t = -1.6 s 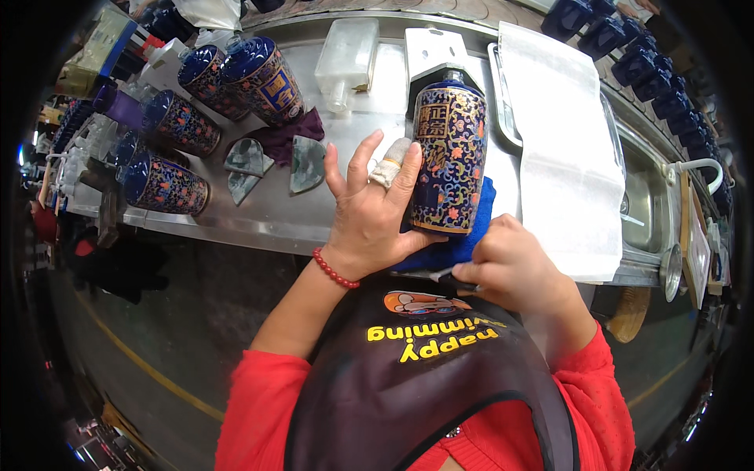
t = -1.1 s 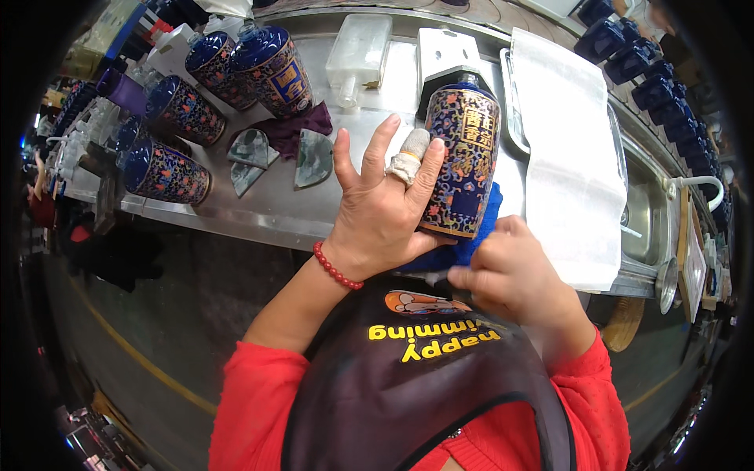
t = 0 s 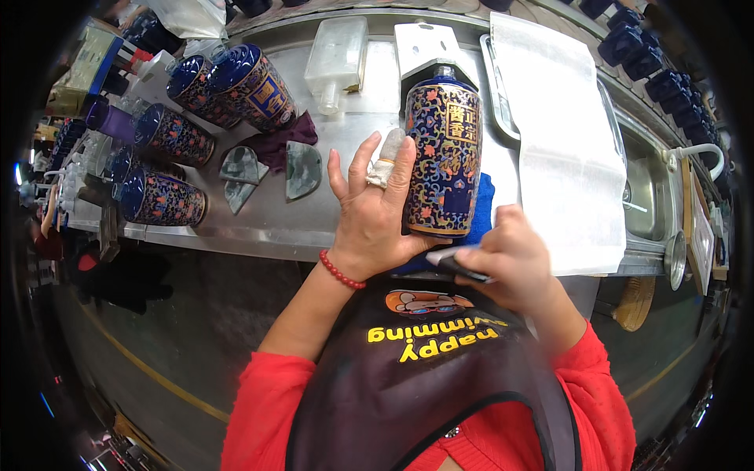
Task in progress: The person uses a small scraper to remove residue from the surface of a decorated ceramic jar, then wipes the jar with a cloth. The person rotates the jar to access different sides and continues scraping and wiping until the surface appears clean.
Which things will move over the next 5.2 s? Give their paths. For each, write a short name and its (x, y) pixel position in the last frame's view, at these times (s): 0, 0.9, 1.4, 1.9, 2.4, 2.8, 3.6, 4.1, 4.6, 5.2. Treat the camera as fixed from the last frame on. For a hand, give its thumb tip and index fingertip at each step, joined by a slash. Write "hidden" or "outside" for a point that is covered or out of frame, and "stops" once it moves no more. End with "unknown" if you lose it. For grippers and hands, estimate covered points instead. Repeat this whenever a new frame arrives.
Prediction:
small black scraper with pale edge: (457, 265) (492, 211) (494, 209) (496, 208) (497, 209) (501, 204) (496, 206) (500, 202) stops
left hand: (446, 235)/(410, 138) (444, 237)/(396, 143) (440, 260)/(466, 244) (433, 231)/(396, 172) (418, 230)/(390, 169) (424, 269)/(435, 237) (430, 258)/(420, 211) (428, 260)/(435, 228) stops
right hand: (465, 269)/(461, 254) (483, 211)/(489, 202) unknown

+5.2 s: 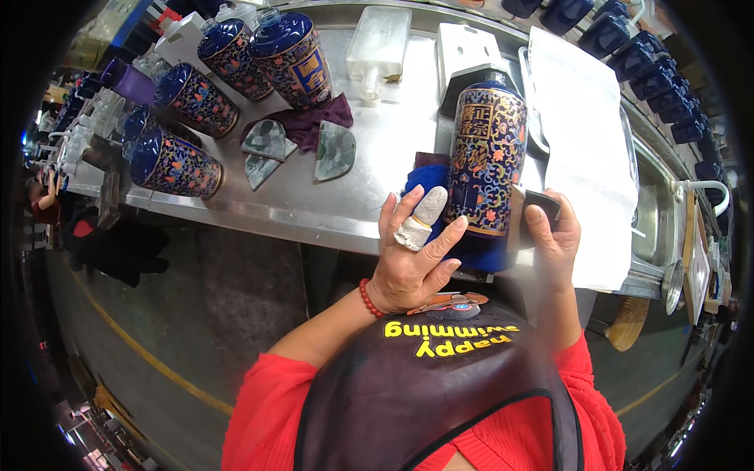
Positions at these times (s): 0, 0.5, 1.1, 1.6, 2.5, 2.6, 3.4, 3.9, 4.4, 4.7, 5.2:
small black scraper with pale edge: (534, 211) (537, 210) (536, 209) (533, 218) (481, 233) (473, 247) (523, 216) (519, 216) (517, 221) stops
left hand: (454, 261)/(467, 224) (461, 269)/(469, 225) (455, 278)/(467, 244) (463, 231)/(472, 175) (456, 234)/(452, 160) (455, 236)/(449, 162) (469, 276)/(481, 235) (480, 269)/(494, 234) (481, 245)/(475, 169) (469, 239)/(458, 165) (462, 228)/(450, 156)
right hand: (529, 205)/(532, 206) (532, 203)/(535, 206) (532, 204)/(535, 203) (524, 226)/(533, 209) (491, 269)/(485, 253) (488, 271)/(483, 255) (517, 213)/(521, 212) (518, 211)/(518, 210) (517, 215)/(517, 215) stops

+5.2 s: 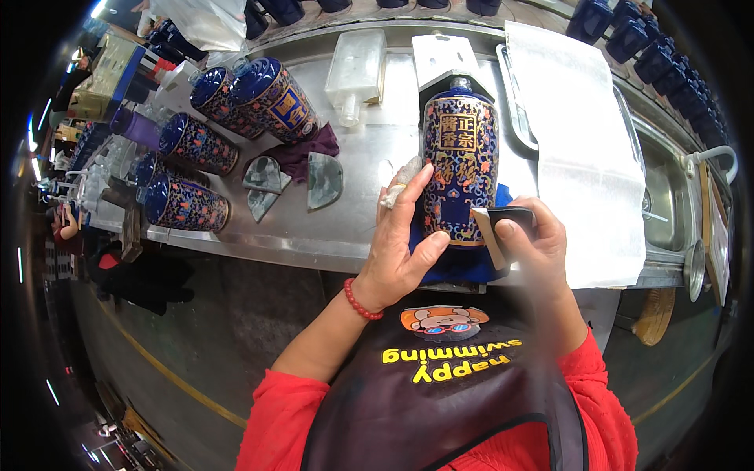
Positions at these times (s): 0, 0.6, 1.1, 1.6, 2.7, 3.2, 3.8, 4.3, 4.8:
small black scraper with pale edge: (500, 228) (499, 229) (499, 230) (499, 231) (506, 225) (514, 225) (531, 224) hidden hidden
left hand: (446, 241)/(426, 171) (451, 243)/(426, 170) (441, 251)/(418, 181) (464, 288)/(457, 256) (428, 264)/(448, 247) (438, 244)/(436, 197) (443, 231)/(429, 171) stops

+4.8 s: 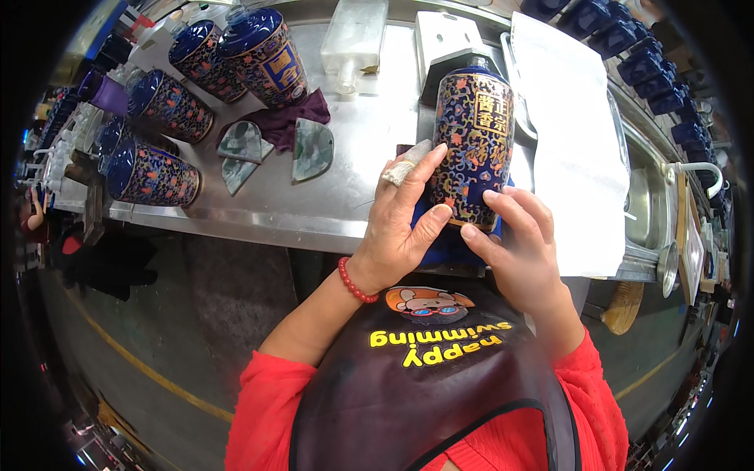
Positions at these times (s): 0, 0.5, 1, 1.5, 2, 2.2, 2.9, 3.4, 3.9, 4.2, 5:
left hand: (451, 210)/(441, 148) (463, 221)/(438, 144) (457, 232)/(436, 144) (454, 223)/(455, 149) (452, 223)/(459, 149) (452, 230)/(458, 152) (455, 226)/(440, 143) (444, 250)/(447, 201) (446, 257)/(471, 233) (449, 225)/(458, 170) (419, 233)/(449, 222)

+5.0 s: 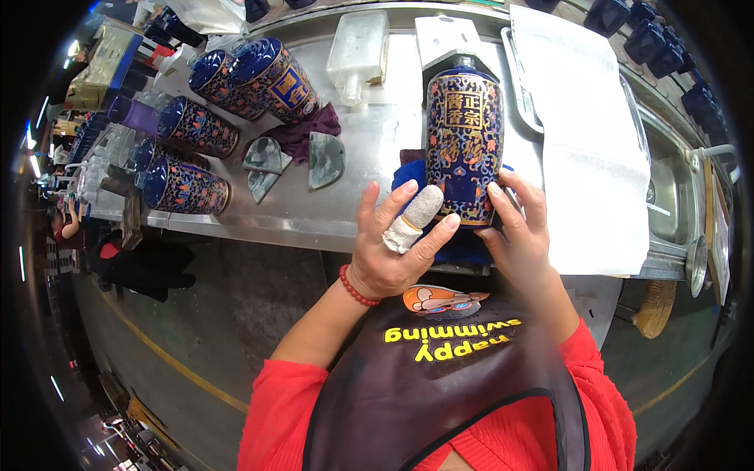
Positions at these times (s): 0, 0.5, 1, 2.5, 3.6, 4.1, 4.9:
left hand: (424, 232)/(450, 220) (436, 251)/(450, 231) (435, 256)/(450, 237) (439, 252)/(449, 223) (441, 252)/(455, 225) (434, 249)/(450, 224) (447, 227)/(443, 163)

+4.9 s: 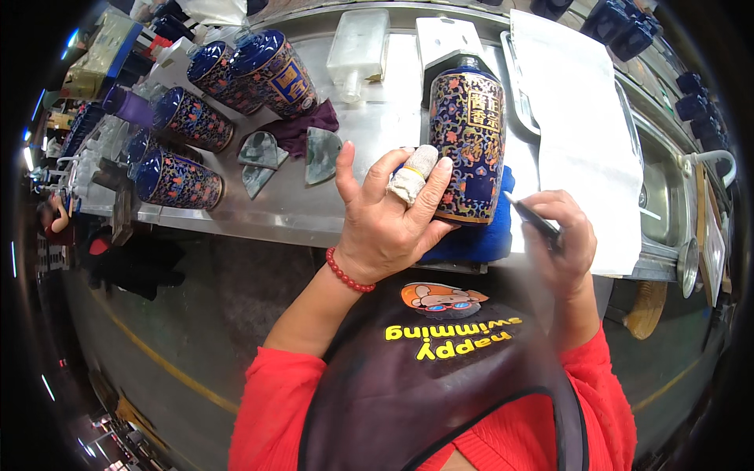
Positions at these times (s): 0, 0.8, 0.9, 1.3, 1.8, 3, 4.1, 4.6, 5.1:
small black scraper with pale edge: (534, 220) (480, 211) (478, 223) (475, 222) (524, 212) (509, 206) stops
left hand: (444, 224)/(444, 161) (460, 226)/(429, 144) (459, 225)/(427, 145) (458, 224)/(423, 145) (458, 220)/(416, 145) (453, 215)/(419, 143) (457, 218)/(419, 144) (460, 220)/(419, 142) (441, 227)/(408, 151)
right hand: (517, 219)/(526, 204) (498, 235)/(495, 226) (490, 244)/(486, 238) (483, 251)/(480, 245) (519, 215)/(525, 189) (468, 221)/(503, 146) (469, 220)/(502, 146) (473, 215)/(502, 148) (479, 208)/(502, 148)

